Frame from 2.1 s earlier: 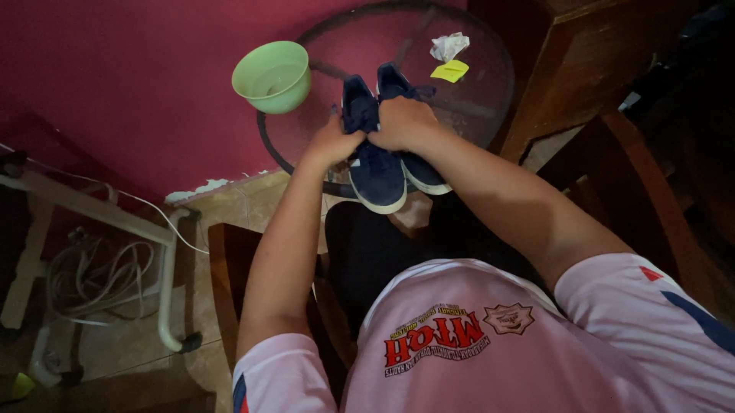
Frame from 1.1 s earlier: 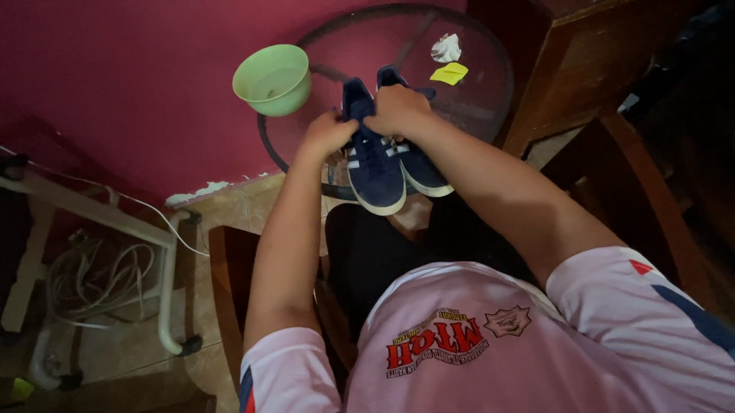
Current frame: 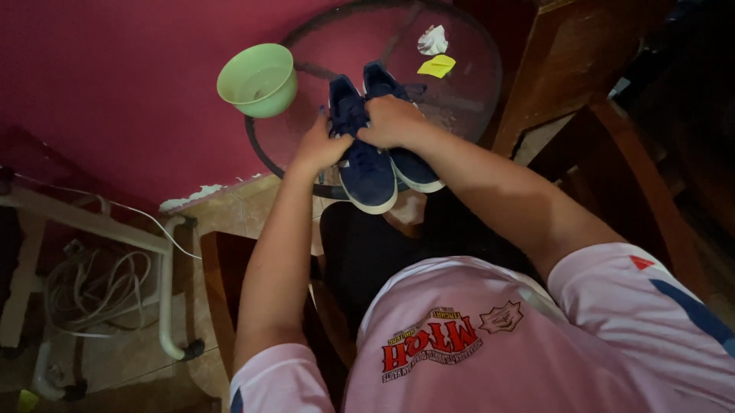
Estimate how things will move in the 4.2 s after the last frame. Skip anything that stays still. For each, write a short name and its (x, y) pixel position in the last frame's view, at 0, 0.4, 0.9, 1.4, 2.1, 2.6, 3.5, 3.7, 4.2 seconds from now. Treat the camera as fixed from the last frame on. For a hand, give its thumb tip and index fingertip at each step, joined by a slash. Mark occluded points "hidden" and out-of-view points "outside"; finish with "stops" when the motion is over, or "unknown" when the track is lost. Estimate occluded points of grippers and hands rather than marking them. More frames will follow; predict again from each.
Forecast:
navy sneaker with white stripes: (359, 147) (360, 147) (362, 146) (360, 131) stops
left hand: (355, 137)/(332, 112) (367, 163)/(340, 128) (362, 154)/(332, 125) (414, 148)/(386, 147) (410, 138)/(382, 151) (407, 136)/(384, 143) (400, 129)/(380, 145) (405, 135)/(382, 147) (396, 119)/(379, 145)
right hand: (357, 133)/(372, 122) (377, 177)/(379, 150) (389, 153)/(390, 141) (417, 149)/(431, 133) (410, 136)/(437, 137) (413, 134)/(428, 130) (409, 128)/(419, 119) (405, 131)/(418, 120) (404, 120)/(416, 118)

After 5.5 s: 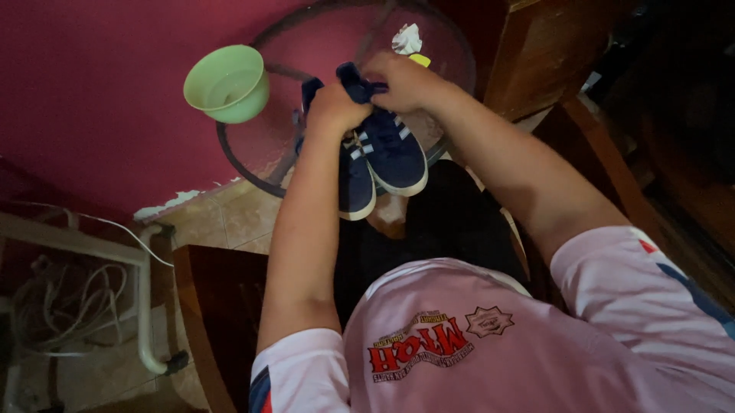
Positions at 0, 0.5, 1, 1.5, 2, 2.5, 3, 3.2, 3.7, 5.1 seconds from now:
navy sneaker with white stripes: (347, 156) (347, 156) (347, 156) (347, 156) (347, 156) (347, 156) (321, 141) stops
blue toothbrush: hidden hidden hidden (297, 148) (303, 136) (356, 105) (368, 142) (372, 143) (370, 137) (355, 135)
left hand: (372, 103)/(354, 104) (371, 107)/(357, 114) (289, 128)/(303, 105) (306, 171)/(295, 175) (299, 134)/(290, 138) (356, 221)/(346, 181) (358, 209)/(352, 187) (357, 209)/(351, 189) (354, 208)/(348, 190) (333, 192)/(325, 175)
right hand: (377, 98)/(359, 76) (373, 105)/(369, 97) (417, 57)/(414, 49) (327, 139)/(319, 132) (326, 137)/(321, 124) (370, 110)/(376, 124) (391, 143)/(386, 134) (394, 136)/(392, 135) (392, 131)/(384, 128) (374, 126)/(369, 126)

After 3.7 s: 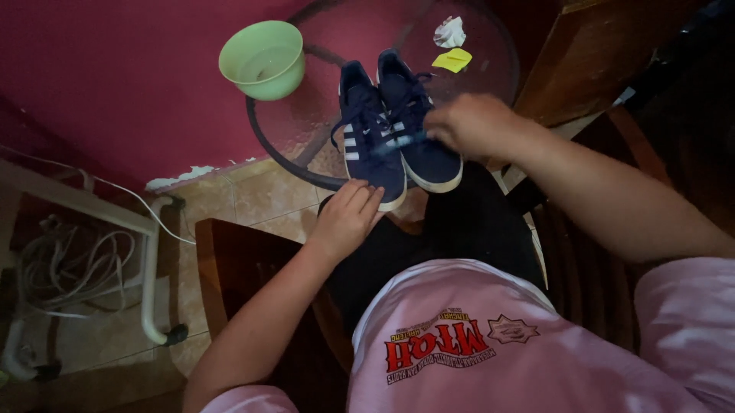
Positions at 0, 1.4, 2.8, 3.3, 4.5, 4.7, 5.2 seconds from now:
blue toothbrush: (411, 139) (396, 135) (465, 117) (475, 133) (472, 94) (478, 109) (463, 118)
left hand: (385, 209)/(382, 190) (366, 191)/(361, 172) (410, 217)/(415, 175) (423, 217)/(437, 177) (435, 212)/(435, 170) (435, 215)/(434, 171) (433, 219)/(433, 171)
right hand: (436, 135)/(427, 131) (417, 128)/(412, 127) (491, 119)/(484, 113) (500, 149)/(490, 138) (501, 94)/(491, 88) (512, 109)/(494, 105) (503, 120)/(486, 120)

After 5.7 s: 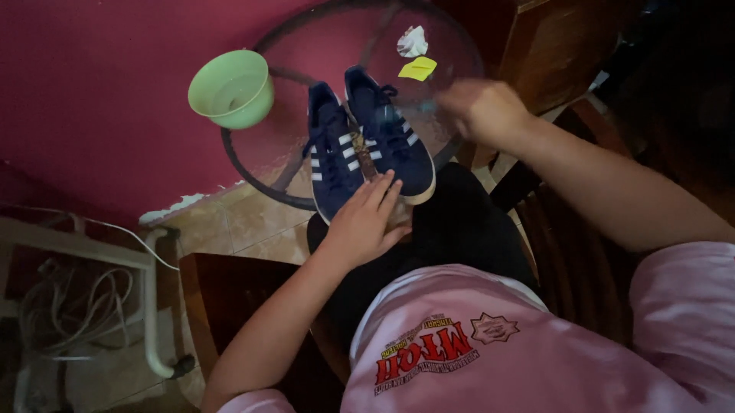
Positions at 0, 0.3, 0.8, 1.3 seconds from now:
left hand: (408, 231)/(399, 181) (409, 230)/(400, 181) (367, 113)/(370, 108) (370, 103)/(376, 101)

